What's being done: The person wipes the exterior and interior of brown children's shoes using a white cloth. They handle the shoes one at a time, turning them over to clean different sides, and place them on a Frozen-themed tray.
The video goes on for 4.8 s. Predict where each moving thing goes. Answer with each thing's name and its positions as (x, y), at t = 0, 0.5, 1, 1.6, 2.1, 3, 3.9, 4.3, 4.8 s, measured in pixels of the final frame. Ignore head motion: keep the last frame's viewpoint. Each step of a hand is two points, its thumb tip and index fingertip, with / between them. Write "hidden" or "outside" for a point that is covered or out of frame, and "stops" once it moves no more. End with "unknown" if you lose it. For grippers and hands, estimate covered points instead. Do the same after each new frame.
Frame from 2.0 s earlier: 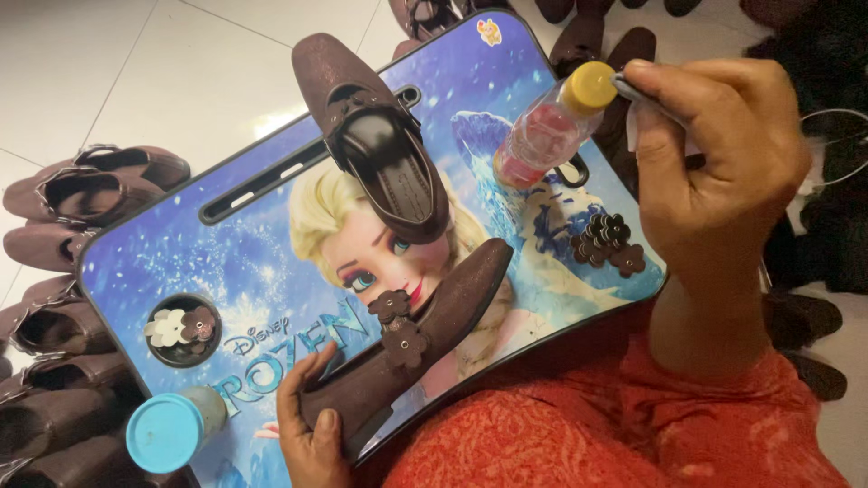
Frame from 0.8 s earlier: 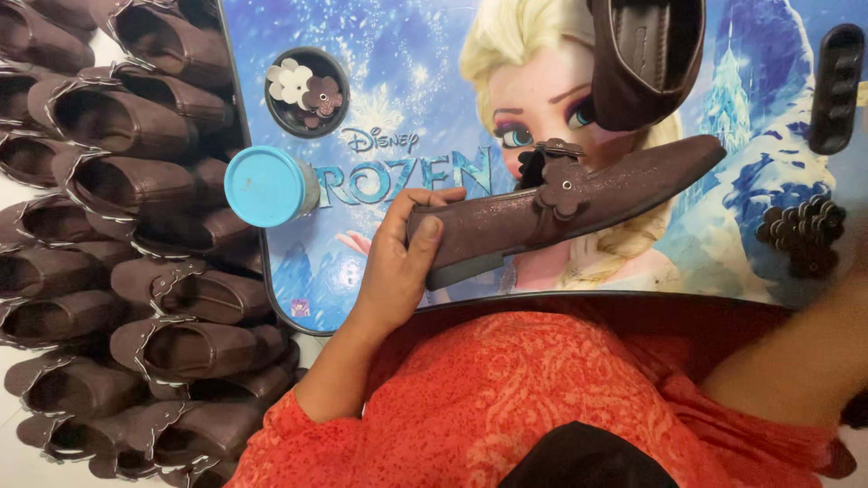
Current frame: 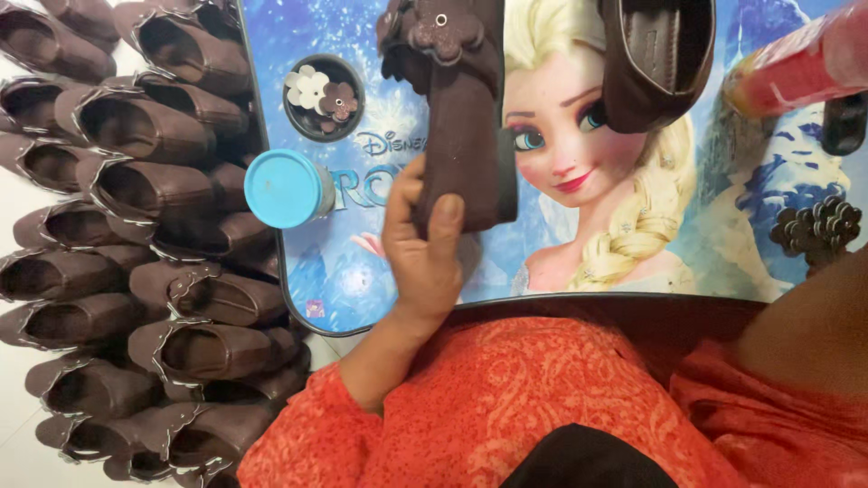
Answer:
brown child's shoe with flower strap: (458, 75) (467, 58) (448, 63) (447, 58) (440, 55) (456, 70) (442, 66) (444, 89) (426, 104)
small white cloth: hidden hidden (504, 123) (508, 138) (485, 194) (477, 170) (432, 104) (434, 140) (475, 24)
plastic bottle with yellow cap: (807, 65) (813, 34) stops
left hand: (448, 206)/(444, 196) (494, 182)/(482, 156) (473, 182)/(470, 152) (472, 180)/(472, 151) (404, 171)/(431, 132) (357, 204)/(412, 147) (340, 190)/(416, 146) (334, 200)/(409, 158) (319, 202)/(382, 156)
right hand: (732, 188)/(769, 157) (768, 125)/(828, 69) (521, 145)/(515, 115) (513, 144)/(508, 99) (494, 214)/(486, 183) (484, 193)/(466, 146) (443, 168)/(425, 111) (468, 175)/(448, 131) (486, 59)/(476, 28)

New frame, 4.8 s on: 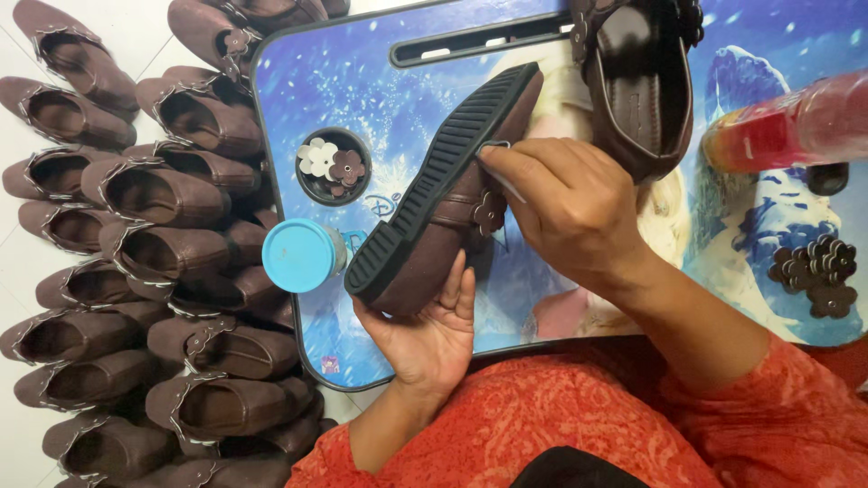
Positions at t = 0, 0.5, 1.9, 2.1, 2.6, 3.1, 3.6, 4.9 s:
brown child's shoe with flower strap: (445, 192) (441, 193) (445, 198) (467, 210) (523, 209) (528, 213) (522, 199) (532, 209)
small white cloth: (494, 149) (508, 119) (462, 261) (542, 303) (612, 307) (558, 291) (522, 205) (512, 299)
left hand: (352, 288)/(407, 240) (352, 286)/(409, 241) (354, 286)/(416, 240) (371, 288)/(434, 245) (527, 355)/(506, 329) (536, 358)/(471, 260) (535, 355)/(470, 258) (514, 370)/(497, 280)
right hand: (504, 174)/(496, 155) (533, 148)/(512, 118) (491, 280)/(462, 258) (538, 308)/(517, 287) (599, 301)/(596, 282) (558, 300)/(543, 274) (520, 236)/(501, 222) (518, 305)/(509, 290)

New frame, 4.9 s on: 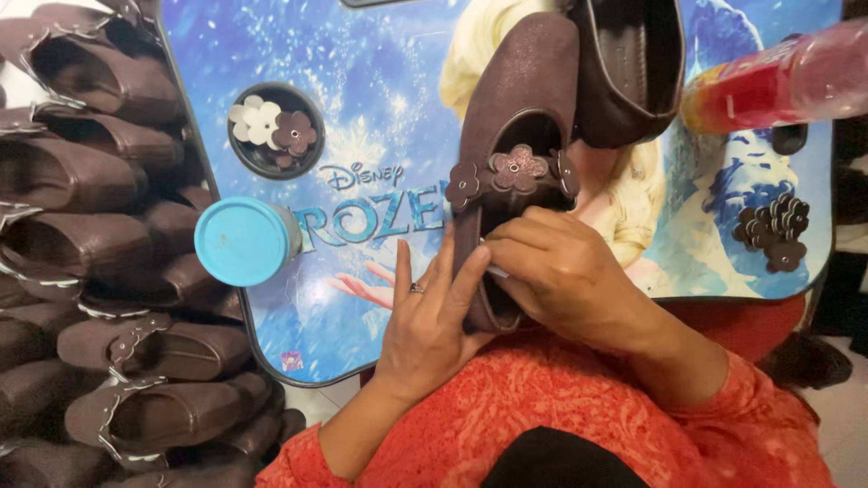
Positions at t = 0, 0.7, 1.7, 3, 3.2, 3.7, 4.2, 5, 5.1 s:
brown child's shoe with flower strap: (515, 165) (431, 46) outside (470, 13) stops
brown child's shoe with flower strap: (629, 57) (629, 57) outside (683, 11) (634, 39) (598, 88) (580, 94) (586, 70) (580, 75)
small white cloth: (494, 264) (590, 259) (613, 230) (614, 226) (620, 226) (618, 225) (610, 179) (598, 196) (603, 196)
left hand: (494, 337)/(478, 245) (484, 224)/(404, 155) (617, 141)/(624, 91) (540, 179)/(560, 130) (545, 201)/(563, 153) (557, 138)/(517, 145) (536, 129)/(520, 131) (562, 121)/(539, 128) (557, 126)/(534, 135)
right hand: (500, 270)/(491, 255) (580, 264)/(584, 247) (608, 240)/(602, 218) (612, 235)/(608, 210) (627, 228)/(616, 207) (630, 228)/(613, 213) (586, 169)/(589, 156) (564, 186)/(574, 178) (570, 182)/(578, 177)

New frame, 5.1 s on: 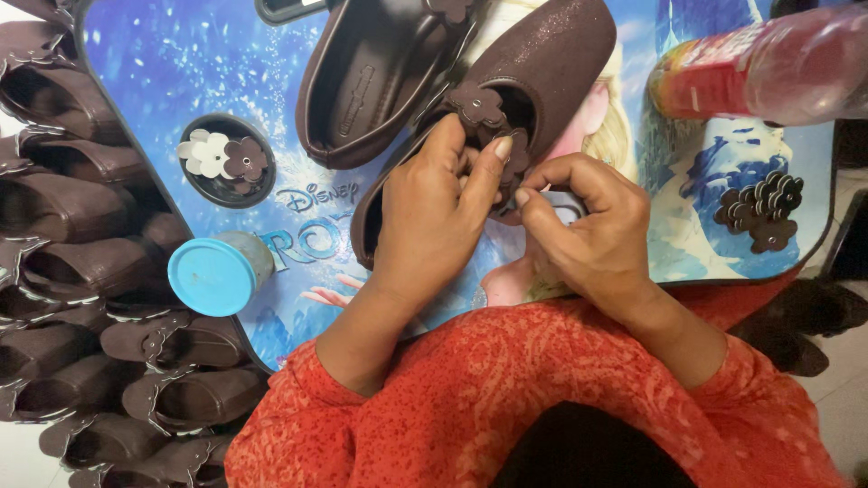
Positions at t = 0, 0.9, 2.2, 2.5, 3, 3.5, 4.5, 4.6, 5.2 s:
brown child's shoe with flower strap: (505, 115) (502, 112) (500, 114) (498, 121) (485, 174) (472, 177) (468, 178) (469, 177) (483, 210)
small white cloth: (562, 206) (651, 237) hidden hidden (612, 222) (589, 169) (594, 169) (574, 184) (585, 200)
left hand: (504, 144)/(484, 150) (503, 135)/(487, 137) (516, 146)/(482, 157) (546, 197)/(488, 174) (476, 190)/(485, 169) (461, 191)/(467, 173) (460, 189)/(466, 167) (464, 188)/(467, 167) (479, 264)/(467, 242)
right hand: (528, 192)/(536, 186) (602, 217)/(614, 212) (538, 231)/(538, 217) (534, 231)/(541, 217) (599, 233)/(602, 201) (575, 151)/(574, 125) (576, 170)/(580, 129) (567, 179)/(567, 135) (566, 197)/(570, 175)

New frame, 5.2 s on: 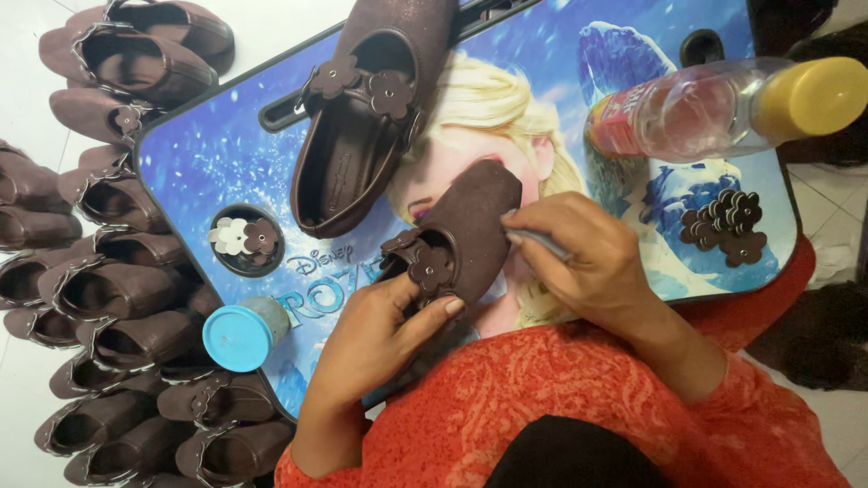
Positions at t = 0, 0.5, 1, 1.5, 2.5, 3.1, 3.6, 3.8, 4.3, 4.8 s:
brown child's shoe with flower strap: (369, 102) (369, 102) (369, 102) (369, 102) (373, 96) (415, 168) (417, 162) (416, 161) (390, 151) (390, 156)
brown child's shoe with flower strap: (454, 258) (455, 254) (453, 256) (497, 132) (468, 112) (510, 129) (515, 119) (524, 121) (518, 128) (496, 133)
small white cloth: (534, 240) (539, 204) (549, 238) (547, 262) (552, 270) (576, 284) hidden hidden hidden hidden
left hand: (454, 305)/(445, 286) (454, 304)/(444, 281) (458, 311)/(448, 288) (531, 192)/(481, 198) (392, 186)/(355, 172) (466, 247)/(445, 214) (415, 239)/(355, 194) (414, 237)/(356, 191) (378, 243)/(347, 192) (388, 237)/(354, 188)
right hand: (519, 239)/(516, 221) (530, 197)/(527, 182) (542, 231)/(539, 213) (535, 261)/(537, 244) (544, 270)/(543, 258) (534, 273)/(570, 274) (513, 287)/(483, 247) (544, 293)/(510, 252) (529, 293)/(496, 268) (496, 312)/(442, 252)

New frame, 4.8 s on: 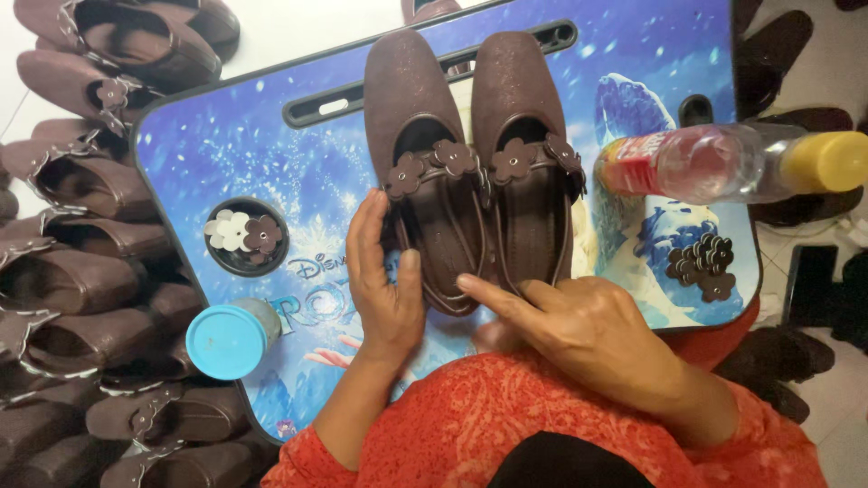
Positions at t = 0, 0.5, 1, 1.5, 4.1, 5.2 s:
brown child's shoe with flower strap: (425, 174) (420, 185) outside hidden hidden hidden
brown child's shoe with flower strap: (526, 165) (510, 178) outside outside hidden hidden
left hand: (411, 252)/(379, 201) (331, 294)/(331, 212) (331, 288)/(341, 214) (365, 288)/(362, 210) (545, 264)/(525, 250) unknown
right hand: (509, 333)/(467, 271) (479, 332)/(463, 305) outside outside (513, 268)/(520, 229) (521, 276)/(521, 248)

